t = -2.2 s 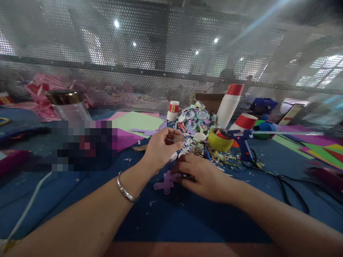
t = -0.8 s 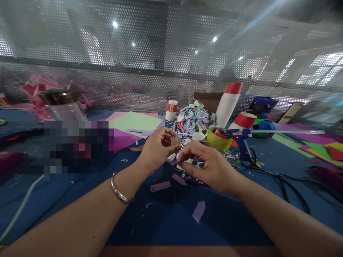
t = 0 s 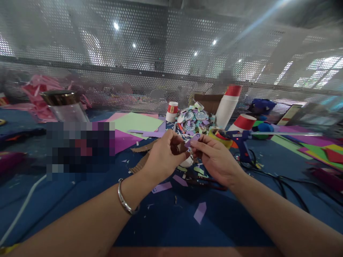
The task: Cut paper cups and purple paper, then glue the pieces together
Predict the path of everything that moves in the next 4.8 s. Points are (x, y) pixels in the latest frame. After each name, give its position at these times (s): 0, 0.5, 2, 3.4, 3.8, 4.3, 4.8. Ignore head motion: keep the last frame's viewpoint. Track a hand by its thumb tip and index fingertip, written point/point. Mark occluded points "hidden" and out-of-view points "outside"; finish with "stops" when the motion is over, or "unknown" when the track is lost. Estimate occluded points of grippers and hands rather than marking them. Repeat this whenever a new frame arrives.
purple paper strip: (191, 141) (192, 143) (192, 142) (174, 133) (172, 135) (177, 145) (174, 144)
small brown cardboard piece: (182, 148) hidden hidden hidden (178, 143) (190, 144) (187, 143)
left hand: (190, 153)/(180, 145) (199, 155)/(182, 146) (189, 146)/(179, 142) (177, 140)/(174, 135) (179, 142)/(176, 139) (190, 147)/(187, 132) (190, 145)/(186, 144)
right hand: (191, 140)/(196, 144) (190, 141)/(196, 145) (189, 145)/(192, 145) (185, 170)/(185, 173) (198, 145)/(201, 149) (192, 146)/(196, 152) (193, 145)/(198, 151)

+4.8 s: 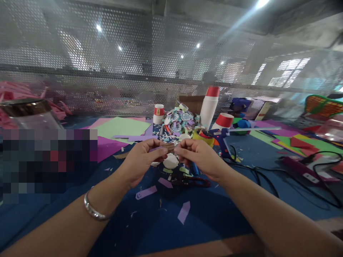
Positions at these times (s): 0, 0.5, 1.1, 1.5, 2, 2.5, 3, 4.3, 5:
purple paper strip: (156, 149) (156, 143) (154, 147) (151, 148) (152, 149) (154, 150) (154, 150) (148, 140) (151, 141)
small brown cardboard piece: (169, 147) (164, 144) (166, 146) (165, 147) (165, 148) (166, 150) (166, 150) (160, 140) (163, 142)
blue hot glue gun: (221, 137) (221, 137) (222, 136) (231, 129) (203, 146) (202, 147) hidden (231, 132) (223, 133)
left hand: (171, 148)/(168, 148) (164, 145)/(160, 145) (166, 147)/(161, 148) (164, 147)/(160, 148) (165, 149)/(162, 149) (166, 150)/(164, 150) (166, 149)/(164, 150) (158, 139)/(154, 137) (161, 144)/(157, 139)
right hand: (174, 148)/(180, 153) (218, 140)/(224, 147) (211, 141)/(217, 145) (218, 134)/(226, 147) (196, 153)/(193, 155) (195, 153)/(195, 157) unknown

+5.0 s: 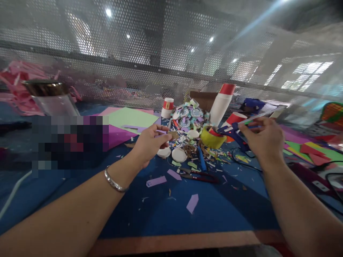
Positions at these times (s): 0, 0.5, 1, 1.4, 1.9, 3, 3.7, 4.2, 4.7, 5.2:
purple paper strip: (162, 132) (161, 132) (165, 135) (168, 142) (175, 150) (177, 155) (179, 157) (180, 145) (174, 146) (176, 144)
pointed purple paper strip: (192, 203) (192, 203) (192, 206) (192, 204) (198, 160) hidden hidden hidden hidden hidden
small brown cardboard piece: (174, 135) (173, 135) (177, 138) (182, 145) (187, 153) (189, 162) (191, 165) (192, 153) (186, 154) (188, 152)
left hand: (172, 136)/(168, 131) (170, 134)/(168, 131) (173, 138)/(172, 135) (179, 144)/(179, 140) (183, 153)/(184, 152) (189, 162)/(192, 161) (190, 165)/(195, 165) (192, 151)/(185, 148) (186, 152)/(179, 140) (187, 152)/(182, 138)
right hand: (238, 125)/(247, 123) (284, 118)/(304, 114) (189, 202)/(187, 190) (193, 210)/(196, 202) (195, 160)/(200, 163) (192, 162)/(195, 165) (194, 165)/(198, 169) (197, 155)/(200, 157) (191, 159)/(193, 156) (192, 152)/(193, 152)

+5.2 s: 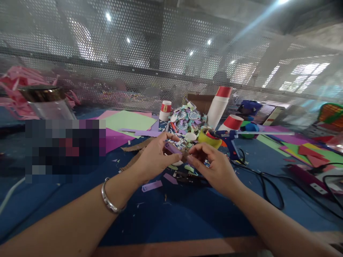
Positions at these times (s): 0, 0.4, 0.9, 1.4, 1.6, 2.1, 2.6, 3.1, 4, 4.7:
purple paper strip: (172, 148) (181, 144) (185, 139) (181, 142) (178, 146) (169, 146) (164, 150) (163, 148) (154, 142) (151, 139)
pointed purple paper strip: hidden (194, 154) (197, 151) (195, 153) (192, 155) (184, 155) (179, 155) (178, 152) (172, 144) (168, 140)
small brown cardboard piece: (184, 156) (188, 150) (191, 146) (189, 148) (186, 151) (178, 151) (172, 152) (171, 149) (163, 142) (160, 139)
white paper cup bottom: hidden (160, 152) (160, 153) (160, 153) (160, 152) (157, 156) (165, 150) (168, 148) (161, 139) (157, 136)
white paper cup bottom: (177, 157) (177, 157) (177, 157) (177, 157) (177, 157) (177, 157) (177, 157) (177, 157) (177, 160) (171, 171)
left hand: (183, 156)/(179, 142) (160, 130)/(158, 126) (181, 163)/(172, 149) (162, 160)/(159, 145) (160, 155)/(159, 148) (158, 167)/(160, 153) (171, 159)/(165, 148) (175, 158)/(164, 147) (168, 147)/(158, 140) (165, 144)/(155, 136)
right hand: (188, 156)/(190, 156) (193, 150)/(195, 154) (196, 145)/(198, 150) (194, 147)/(195, 152) (190, 149)/(192, 154) (180, 148)/(183, 153) (173, 149)/(176, 151) (177, 149)/(181, 150) (183, 155)/(183, 157) (180, 179)/(174, 181)

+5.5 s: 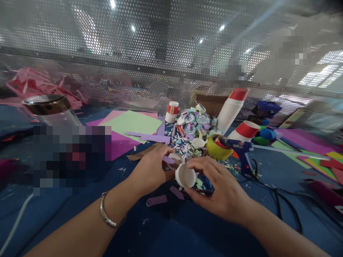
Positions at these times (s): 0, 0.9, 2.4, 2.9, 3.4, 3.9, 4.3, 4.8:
purple paper strip: (168, 160) (175, 166) (179, 164) (178, 168) (179, 168) hidden hidden hidden
white paper cup bottom: (175, 161) (177, 167) (184, 178) (185, 181) (186, 176) (189, 171) (188, 169) (188, 168)
white paper cup bottom: (185, 176) (188, 174) (193, 177) (193, 180) (193, 177) stops
left hand: (182, 172)/(178, 157) (187, 186)/(185, 161) (189, 167)/(179, 168) (190, 171)/(182, 166) (189, 182)/(185, 164) (190, 183)/(188, 175) (190, 179)/(188, 175) (193, 180)/(186, 169)
right hand: (189, 186)/(188, 169) (195, 184)/(186, 168) (193, 185)/(188, 166) (192, 190)/(187, 170) (191, 187)/(188, 167) (194, 178)/(191, 169) (195, 177)/(191, 170) (201, 174)/(191, 166)

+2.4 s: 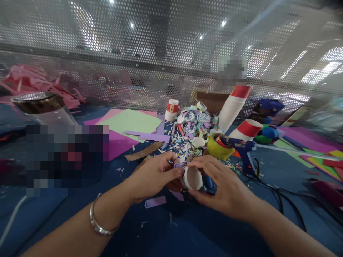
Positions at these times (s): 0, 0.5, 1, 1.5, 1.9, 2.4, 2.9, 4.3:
white paper cup bottom: (184, 180) (184, 183) (185, 177) (188, 172) (188, 170) (188, 169) (188, 168) (193, 164)
white paper cup bottom: (193, 178) (193, 181) (193, 178) (191, 178) (190, 176) (192, 177) (192, 176) (195, 171)
left hand: (188, 168)/(179, 169) (190, 172)/(181, 167) (188, 184)/(185, 165) (190, 185)/(188, 176) (190, 180)/(188, 176) (193, 182)/(185, 169) (189, 179)/(183, 165) (187, 171)/(196, 163)
right hand: (193, 187)/(188, 167) (192, 191)/(187, 170) (190, 189)/(188, 167) (194, 179)/(190, 170) (195, 179)/(191, 171) (201, 175)/(191, 167) (201, 172)/(190, 164) (207, 168)/(201, 161)

